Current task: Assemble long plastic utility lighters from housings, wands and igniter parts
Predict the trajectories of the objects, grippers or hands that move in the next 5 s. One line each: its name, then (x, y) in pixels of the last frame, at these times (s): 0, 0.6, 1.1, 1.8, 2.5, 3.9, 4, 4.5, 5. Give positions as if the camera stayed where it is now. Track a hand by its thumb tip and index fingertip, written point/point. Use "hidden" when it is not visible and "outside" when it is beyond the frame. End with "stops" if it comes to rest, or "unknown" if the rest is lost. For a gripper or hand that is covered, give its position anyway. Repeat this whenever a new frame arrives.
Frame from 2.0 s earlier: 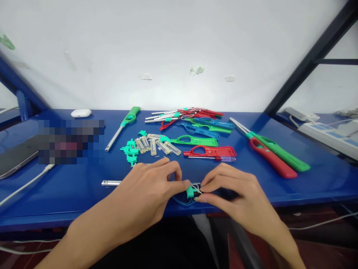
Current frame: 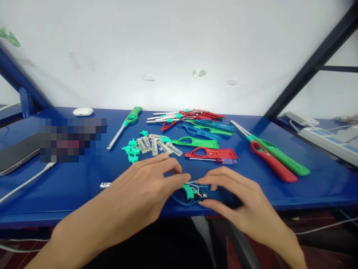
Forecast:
blue lighter housing with metal wand and green trigger: (197, 194) (196, 191) (197, 191) (197, 192) (196, 192) (191, 184) stops
left hand: (165, 182)/(189, 186) (161, 184)/(167, 190) (173, 186)/(177, 191) (171, 183)/(178, 194) (167, 186)/(179, 195) (171, 180)/(175, 185) (170, 180)/(175, 186) (153, 162)/(156, 170) (144, 152)/(161, 154)
right hand: (203, 200)/(197, 186) (200, 200)/(190, 177) (199, 200)/(189, 176) (199, 201)/(187, 172) (198, 201)/(191, 188) (208, 133)/(203, 134) (204, 131)/(200, 133) (168, 150)/(181, 148) (171, 146)/(177, 144)

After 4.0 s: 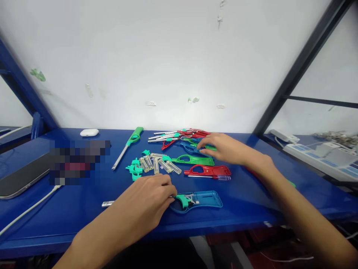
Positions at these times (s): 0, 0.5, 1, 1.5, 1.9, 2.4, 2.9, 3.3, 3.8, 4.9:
clear plastic fuel tank: (175, 167) (173, 167) (173, 164) (172, 166) (173, 161) (167, 159) (164, 154) (168, 155) (167, 155) (167, 158)
left hand: (172, 198)/(176, 204) (157, 181)/(159, 189) (147, 171)/(163, 172) (146, 170)/(160, 169) (150, 170)/(154, 177) (153, 165)/(153, 169) unknown
right hand: (201, 150)/(197, 151) (170, 169)/(181, 167) (172, 164)/(177, 163) (172, 168)/(177, 167) (172, 163)/(175, 163) (169, 163)/(172, 161) (172, 156)/(164, 148) (173, 157)/(167, 156) (174, 158)/(166, 157) (174, 160)/(165, 158)

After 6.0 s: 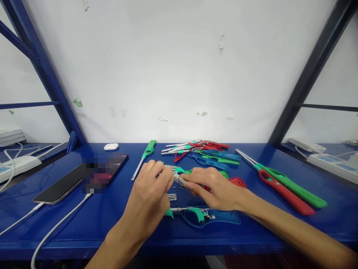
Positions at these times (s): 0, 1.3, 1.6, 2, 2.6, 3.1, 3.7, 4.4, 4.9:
clear plastic fuel tank: (180, 179) (182, 178) (180, 179) (180, 180) (221, 181) (224, 196) (223, 196) (222, 197) (220, 199)
left hand: (157, 176)/(165, 192) (167, 170)/(175, 174) (166, 170)/(176, 173) (167, 170)/(175, 174) (194, 192)/(204, 196) (203, 201)/(206, 212) (202, 198)/(205, 208) (201, 201)/(202, 208) (198, 197)/(200, 203)
right hand: (185, 184)/(187, 196) (185, 180)/(197, 198) (183, 183)/(198, 199) (183, 185)/(193, 204) (226, 181)/(218, 185) (229, 191)/(239, 220) (228, 193)/(234, 217) (229, 194)/(234, 215) (225, 197)/(218, 203)

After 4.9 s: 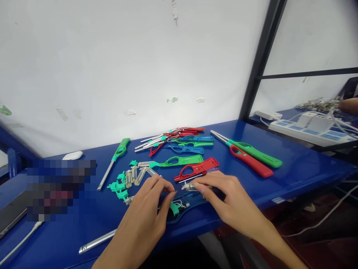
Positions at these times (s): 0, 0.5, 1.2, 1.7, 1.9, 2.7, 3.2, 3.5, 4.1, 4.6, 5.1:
clear plastic fuel tank: (191, 187) (192, 190) (191, 194) (190, 196) (189, 197) (189, 197) (189, 198) (189, 198) (192, 197) (192, 199) (192, 201)
left hand: (171, 190)/(174, 196) (170, 193)/(178, 190) (174, 200)/(182, 198) (174, 204)/(184, 201) (174, 205)/(184, 202) (175, 202)/(182, 204) (175, 202)/(183, 204) (175, 202)/(182, 204) (159, 214)/(169, 205) stops
right hand: (196, 184)/(191, 191) (195, 187)/(187, 191) (194, 192)/(184, 192) (194, 195)/(185, 195) (194, 196)/(186, 197) (194, 196)/(186, 198) (194, 198)/(184, 197) (193, 197)/(185, 198) (195, 188)/(190, 196) (194, 191)/(194, 201) (194, 195)/(190, 199)

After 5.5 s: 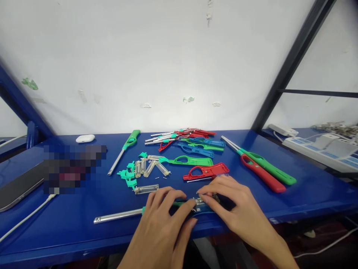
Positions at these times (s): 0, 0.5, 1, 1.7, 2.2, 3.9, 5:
blue lighter housing with metal wand and green trigger: (195, 207) (198, 208) (198, 208) (189, 212) stops
blue housing half shell: (197, 152) (197, 152) (197, 152) (200, 147) (193, 194) (181, 213) (215, 153)
left hand: (186, 214)/(197, 203) (189, 214)/(197, 208) (189, 213)/(197, 208) (154, 201)/(167, 190) (158, 203)/(167, 194) (141, 202)/(144, 209) (133, 196)/(139, 192)
right hand: (203, 194)/(198, 198) (203, 194)/(198, 199) (209, 184)/(205, 190) (198, 150)/(198, 148) (201, 207)/(191, 184) (218, 208)/(203, 190) (212, 145)/(210, 139)

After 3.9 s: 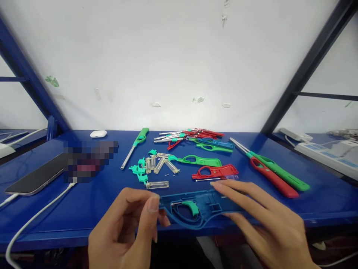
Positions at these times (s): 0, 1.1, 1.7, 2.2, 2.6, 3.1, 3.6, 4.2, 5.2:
blue housing half shell: (199, 206) (224, 154) stops
blue housing cover with green switch: (218, 143) (218, 143) (220, 143) (208, 196) (202, 203) (202, 207) (200, 207) stops
left hand: (159, 194)/(160, 201) (148, 189)/(153, 186) (153, 196)/(158, 183) (162, 201)/(175, 191) (162, 200)/(171, 195) (165, 206)/(175, 201) (163, 207)/(173, 202) (163, 207)/(174, 199) (169, 204)/(174, 205)
right hand: (230, 206)/(215, 188) (220, 146)/(218, 140) (224, 147)/(217, 140) (223, 188)/(209, 182) (213, 212)/(203, 195) (213, 213)/(203, 196) (211, 213)/(201, 197) (209, 214)/(198, 198) (206, 211)/(197, 198)

